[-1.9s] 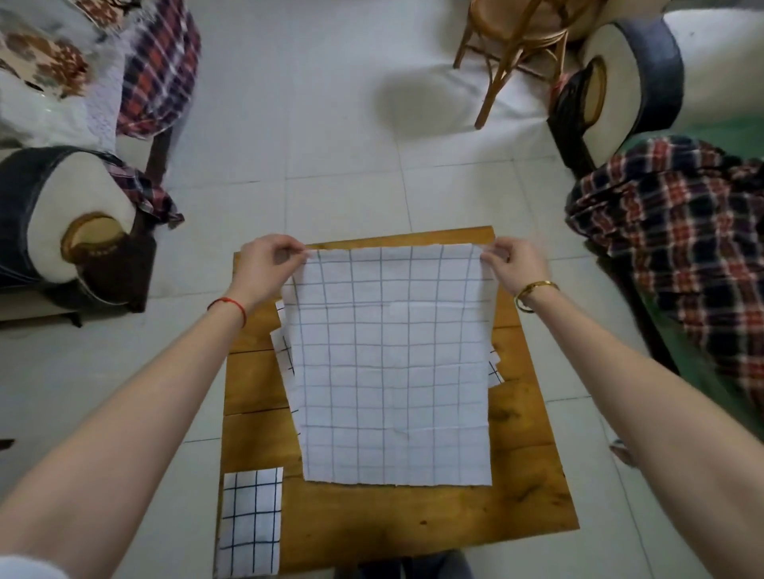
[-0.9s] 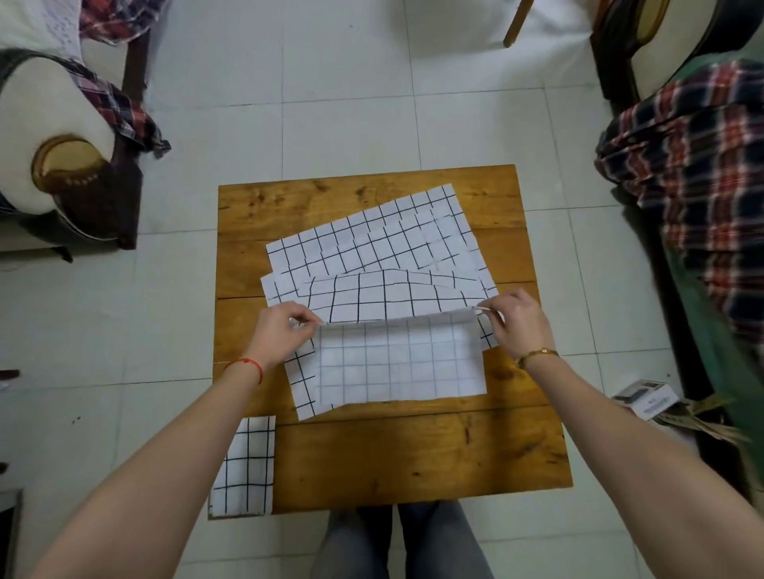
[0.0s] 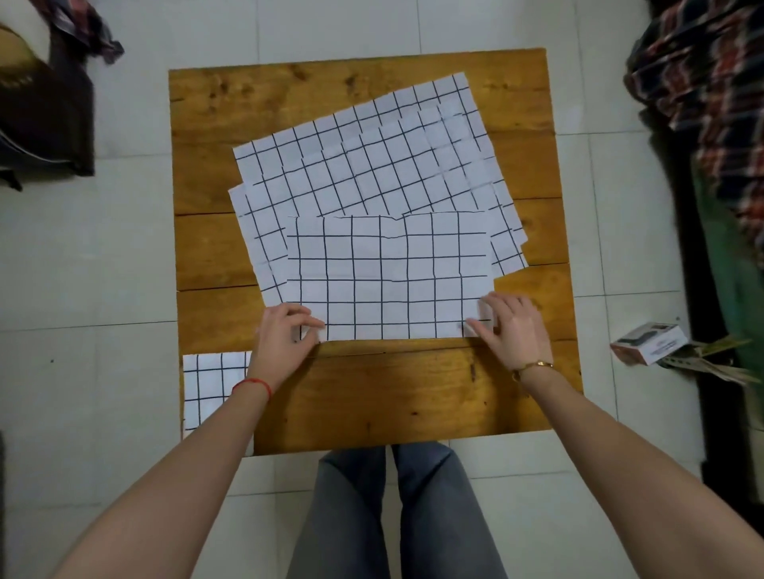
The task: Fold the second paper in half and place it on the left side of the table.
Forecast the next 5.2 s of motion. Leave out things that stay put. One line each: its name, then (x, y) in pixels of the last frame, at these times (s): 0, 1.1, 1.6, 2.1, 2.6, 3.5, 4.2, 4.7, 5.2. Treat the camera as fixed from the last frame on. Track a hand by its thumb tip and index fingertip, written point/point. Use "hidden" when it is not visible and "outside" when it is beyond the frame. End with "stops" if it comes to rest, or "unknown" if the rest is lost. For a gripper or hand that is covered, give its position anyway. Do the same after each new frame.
white grid-patterned sheet: (389, 276) (398, 271) (397, 263) (394, 264) (393, 264) (371, 270) (416, 273) (422, 271) (422, 270)
left hand: (315, 327)/(324, 323) (323, 215)/(323, 218) (323, 203)/(310, 213) (314, 219)/(303, 216) (310, 241)/(292, 230) (310, 254)/(283, 217) (436, 245)/(409, 204) (380, 265)/(382, 229) (379, 246)/(383, 208)
right hand: (472, 319)/(487, 302) (474, 200)/(472, 204) (476, 190)/(481, 182) (408, 248)/(409, 221) (396, 261)/(397, 223) (364, 267)/(367, 214) (457, 204)/(447, 242) (458, 233)/(465, 239) (420, 237)/(415, 208)

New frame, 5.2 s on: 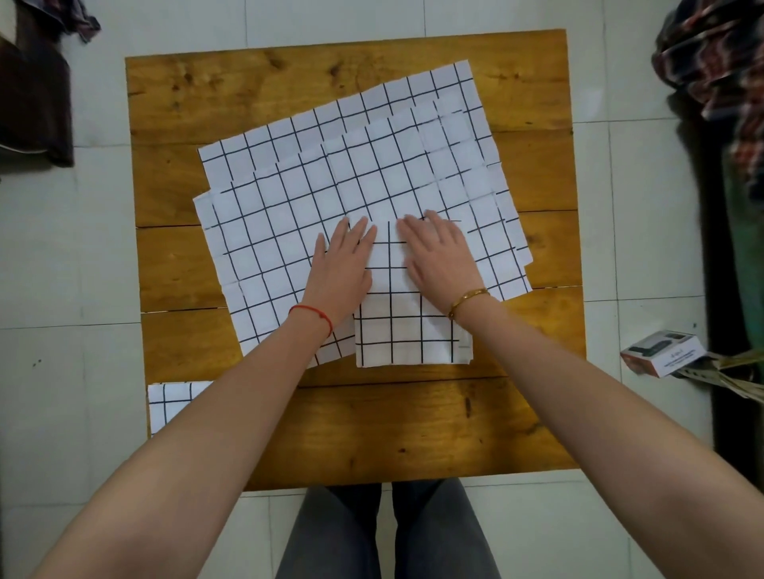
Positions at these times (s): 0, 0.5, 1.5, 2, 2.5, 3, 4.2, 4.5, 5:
white grid-patterned sheet: (413, 294) (412, 294) (414, 293) (412, 294) (412, 292) (413, 292) (413, 331) (409, 334) (404, 335)
left hand: (364, 266)/(369, 222) (368, 275)/(369, 227) (351, 313)/(358, 273) (346, 382)/(363, 344) (358, 347)/(366, 313) (357, 323)/(361, 293) (336, 344)/(344, 305) (366, 336)/(367, 295) (352, 344)/(367, 299)
right hand: (411, 257)/(406, 222) (430, 262)/(434, 226) (393, 267)/(391, 228) (393, 266)/(389, 228) (407, 245)/(402, 215) (443, 230)/(440, 210) (446, 365)/(441, 352) (431, 336)/(428, 308) (414, 347)/(419, 309)

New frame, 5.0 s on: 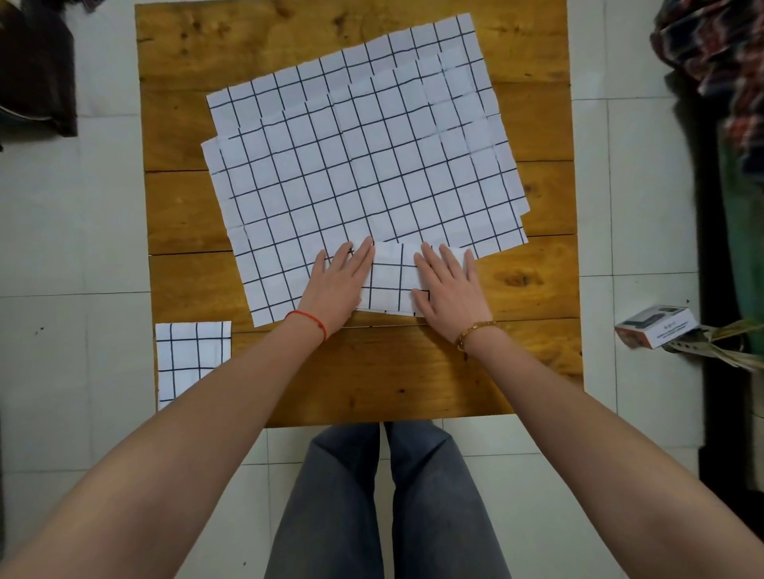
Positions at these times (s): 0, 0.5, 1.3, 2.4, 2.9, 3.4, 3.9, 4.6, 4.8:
white grid-patterned sheet: (405, 278) (402, 280) (403, 271) (397, 273) (399, 277) (361, 280) (298, 322) (270, 368) (268, 369)
left hand: (354, 288)/(369, 242) (356, 292)/(366, 242) (357, 309)/(350, 268) (362, 294)/(343, 296) (352, 284)/(347, 285) (312, 258)/(295, 254) (267, 328)/(253, 302) (235, 378)/(227, 348) (235, 377)/(225, 348)
right hand: (414, 288)/(420, 253) (392, 282)/(400, 245) (386, 323)/(382, 285) (413, 237)/(408, 227) (420, 243)/(414, 238) (394, 268)/(387, 253) (324, 318)/(328, 318) (302, 362)/(299, 372) (298, 364)/(296, 374)

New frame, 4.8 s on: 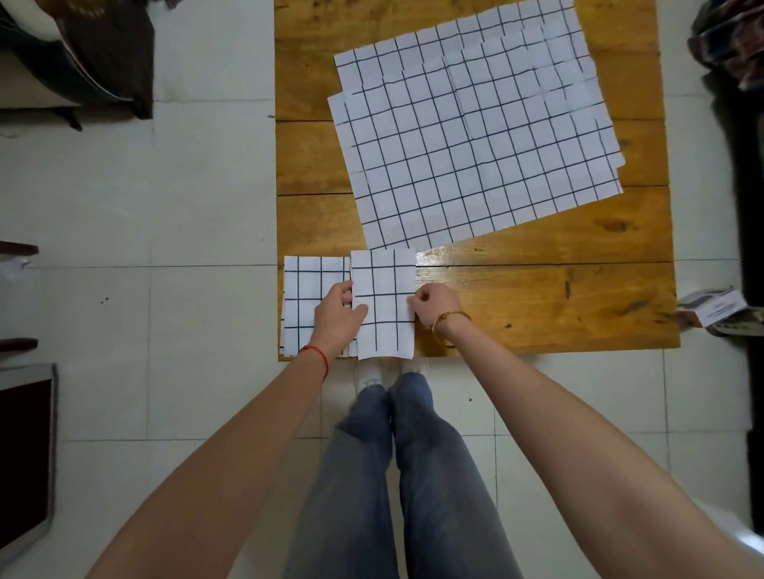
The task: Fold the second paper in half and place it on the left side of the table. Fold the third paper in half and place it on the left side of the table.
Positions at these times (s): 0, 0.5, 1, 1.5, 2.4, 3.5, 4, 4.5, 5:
white grid-patterned sheet: (475, 142) (475, 142) (475, 142) (475, 142) (475, 138) (522, 93) (526, 99) (539, 74) (547, 39)
left hand: (362, 305)/(347, 282) (350, 302)/(340, 284) (355, 240)/(360, 224) (363, 183)/(369, 166) (372, 188)/(382, 162) (453, 193)/(476, 174) (406, 171)/(420, 159) (429, 139)/(428, 141) (452, 9)/(454, 12)
right hand: (415, 298)/(415, 306) (419, 297)/(423, 309) (463, 247)/(463, 254) (469, 189)/(472, 187) (459, 212)/(448, 209) (512, 228)/(525, 198) (539, 214)/(541, 210) (587, 161)/(588, 148) (683, 45)/(684, 49)

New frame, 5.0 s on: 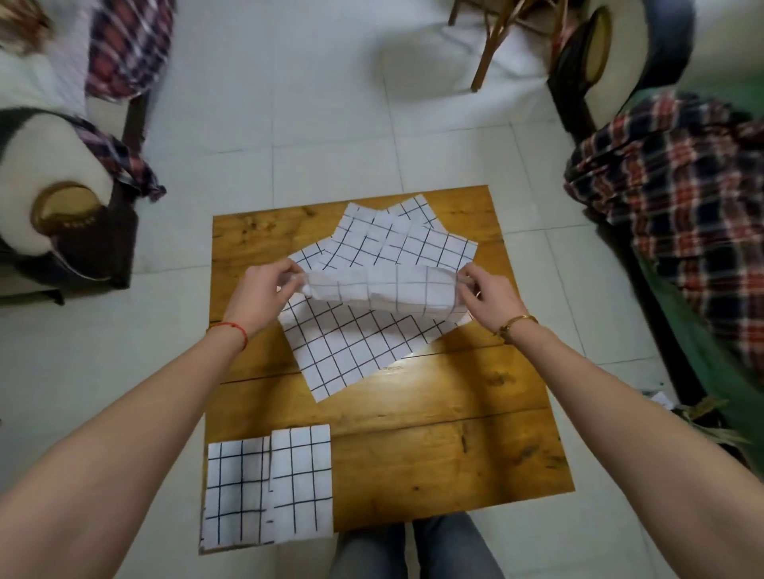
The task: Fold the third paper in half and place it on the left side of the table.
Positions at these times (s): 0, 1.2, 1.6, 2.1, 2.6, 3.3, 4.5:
white grid-patterned sheet: (388, 269) (410, 228) (410, 282) (385, 324) (385, 306) (379, 292) (393, 353)
left hand: (302, 278)/(303, 280) (221, 150)/(238, 141) (219, 200)/(255, 211) (265, 173)/(268, 179) (296, 197)/(297, 196) (305, 234)/(308, 233) (325, 385)/(331, 380)
right hand: (464, 285)/(463, 289) (649, 136)/(648, 154) (628, 190)/(631, 206) (516, 160)/(519, 177) (461, 179)/(465, 191) (460, 220)/(456, 226) (458, 353)/(464, 353)

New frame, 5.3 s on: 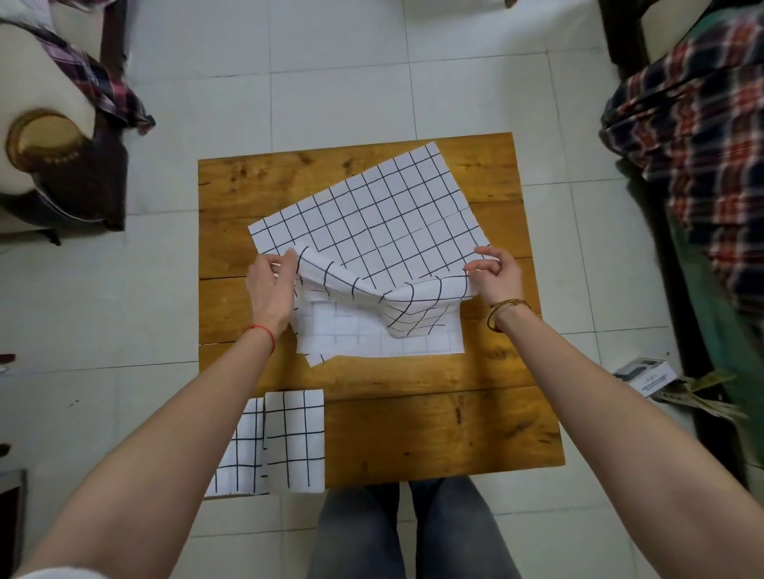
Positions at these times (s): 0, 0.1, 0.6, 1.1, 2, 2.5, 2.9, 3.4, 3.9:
white grid-patterned sheet: (382, 307) (383, 306) (382, 284) (378, 261) (377, 271) (377, 278) (374, 277) (377, 269) (377, 269)
left hand: (291, 251)/(291, 270) (299, 239)/(294, 273) (306, 228)/(294, 247) (318, 223)/(303, 208) (311, 261)/(297, 225) (312, 276)/(294, 235) (333, 249)/(335, 219) (327, 254)/(318, 228) (319, 254)/(313, 225)
right hand: (477, 274)/(478, 253) (476, 273)/(476, 250) (480, 250)/(480, 229) (455, 226)/(474, 206) (454, 271)/(457, 271) (422, 267)/(425, 242) (381, 250)/(382, 222) (358, 247)/(360, 216) (341, 249)/(340, 223)

